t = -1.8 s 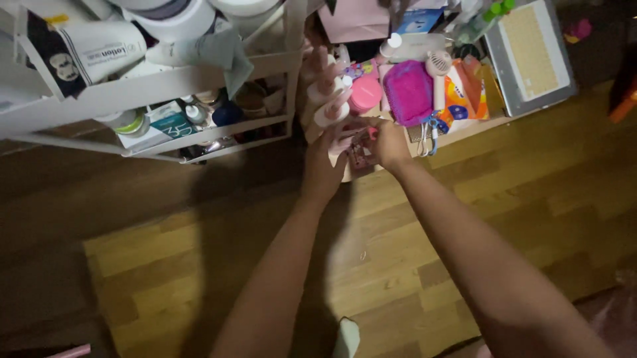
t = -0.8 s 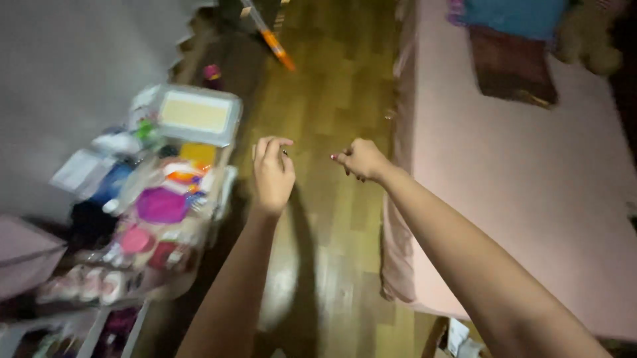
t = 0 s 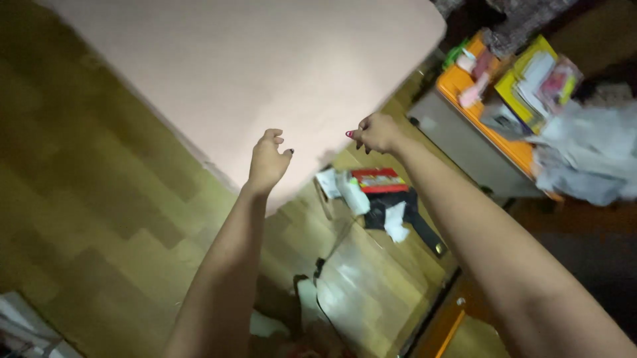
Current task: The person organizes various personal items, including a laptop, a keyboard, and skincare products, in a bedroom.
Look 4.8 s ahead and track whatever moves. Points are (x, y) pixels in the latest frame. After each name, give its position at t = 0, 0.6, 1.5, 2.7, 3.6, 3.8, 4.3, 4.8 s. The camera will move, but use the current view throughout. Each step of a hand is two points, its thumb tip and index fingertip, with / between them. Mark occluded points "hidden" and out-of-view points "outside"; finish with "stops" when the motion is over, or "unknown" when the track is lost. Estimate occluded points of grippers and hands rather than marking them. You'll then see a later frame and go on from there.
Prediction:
black necktie with gold emblem: (425, 233) (425, 233) (425, 233) (432, 239) (598, 177) outside outside outside
left hand: (290, 151)/(279, 132) (373, 166)/(370, 145) (457, 210)/(457, 196) (416, 235)/(432, 223) (585, 202)/(564, 190) outside/(615, 159) outside outside
right hand: (349, 134)/(360, 145) (433, 169)/(448, 155) (503, 241)/(514, 241) (442, 250)/(448, 255) (561, 215)/(553, 215) (593, 194)/(597, 196) outside outside

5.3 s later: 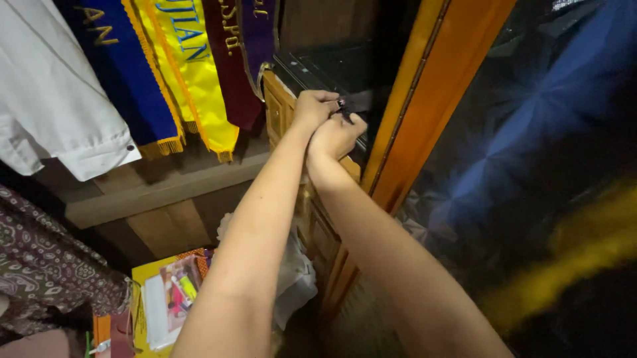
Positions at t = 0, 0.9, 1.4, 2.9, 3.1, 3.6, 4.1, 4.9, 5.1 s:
left hand: (337, 102)/(337, 96) (70, 169)/(82, 162) unknown
right hand: (342, 111)/(352, 115) (109, 155)/(116, 162) unknown

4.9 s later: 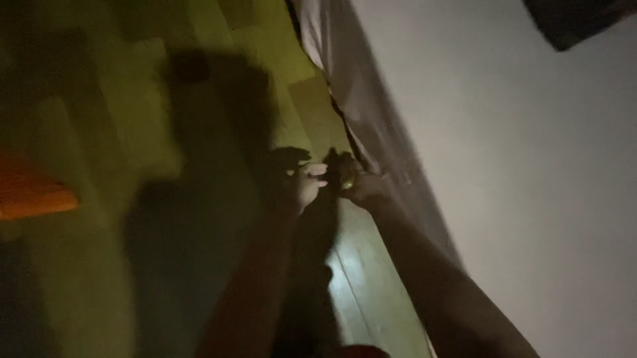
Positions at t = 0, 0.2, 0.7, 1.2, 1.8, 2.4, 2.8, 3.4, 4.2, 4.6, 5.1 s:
clear and yellow flower hair claw: (345, 177) (337, 160) (401, 27) hidden hidden hidden hidden hidden hidden hidden hidden
left hand: (319, 177)/(323, 168) (323, 165)/(326, 154) (381, 42)/(362, 39) unknown
right hand: (335, 191)/(346, 156) (340, 185)/(339, 153) (381, 75)/(408, 35) unknown

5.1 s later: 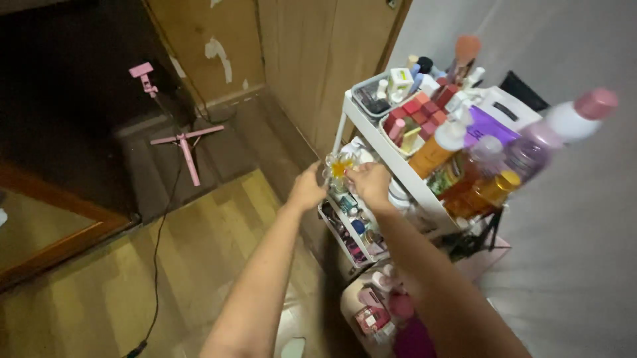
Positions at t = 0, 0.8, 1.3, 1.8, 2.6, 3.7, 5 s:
clear and yellow flower hair claw: (338, 170) (342, 142) (343, 143) (335, 152) hidden hidden hidden
left hand: (328, 187)/(318, 162) (333, 164)/(330, 131) (336, 167)/(331, 136) (334, 176)/(328, 146) (306, 198)/(296, 180) outside outside
right hand: (345, 173)/(353, 177) (344, 144)/(350, 145) (335, 152)/(354, 146) (345, 167)/(356, 154) (317, 200)/(306, 194) outside outside

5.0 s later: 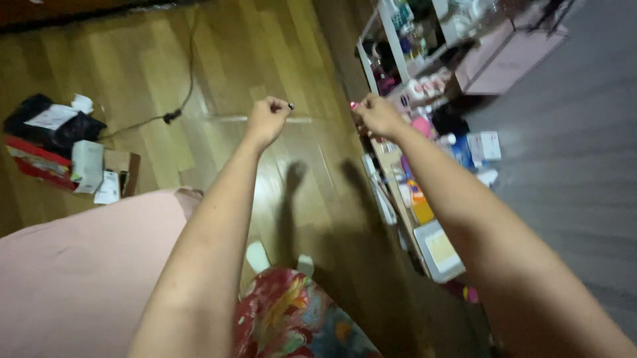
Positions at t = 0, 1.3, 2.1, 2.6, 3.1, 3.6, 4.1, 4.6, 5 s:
small checkered hair clip: hidden hidden (301, 163) (301, 163) (294, 166) (327, 160) (363, 163) (397, 167) hidden
left hand: (287, 105)/(286, 105) (399, 122)/(394, 124) (285, 163)/(283, 165) (286, 158)/(282, 159) (284, 159)/(284, 159) (320, 161)/(322, 160) (387, 155)/(385, 153) (384, 158)/(383, 156) (377, 134)/(376, 137)
right hand: (354, 105)/(361, 110) (440, 151)/(439, 155) (307, 174)/(317, 169) (297, 164)/(303, 163) (294, 167)/(296, 166) (333, 163)/(332, 162) (396, 163)/(402, 168) (404, 168)/(404, 167) (380, 152)/(376, 150)

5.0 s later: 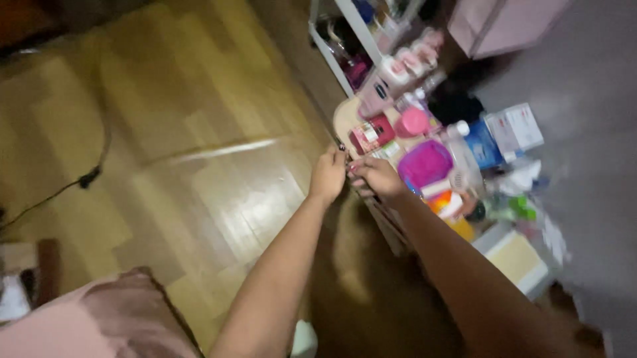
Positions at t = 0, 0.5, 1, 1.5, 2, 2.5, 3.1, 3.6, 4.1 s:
black cable with inline switch: (89, 178) (89, 178) (89, 178) (89, 178) (89, 178) (92, 185) outside outside outside
left hand: (342, 149)/(344, 152) (126, 126)/(138, 127) outside outside (18, 215)/(23, 213) (34, 218)/(34, 215) outside outside outside
right hand: (355, 170)/(350, 169) (128, 108)/(139, 115) outside outside (40, 206)/(50, 200) (39, 214)/(60, 207) outside outside outside

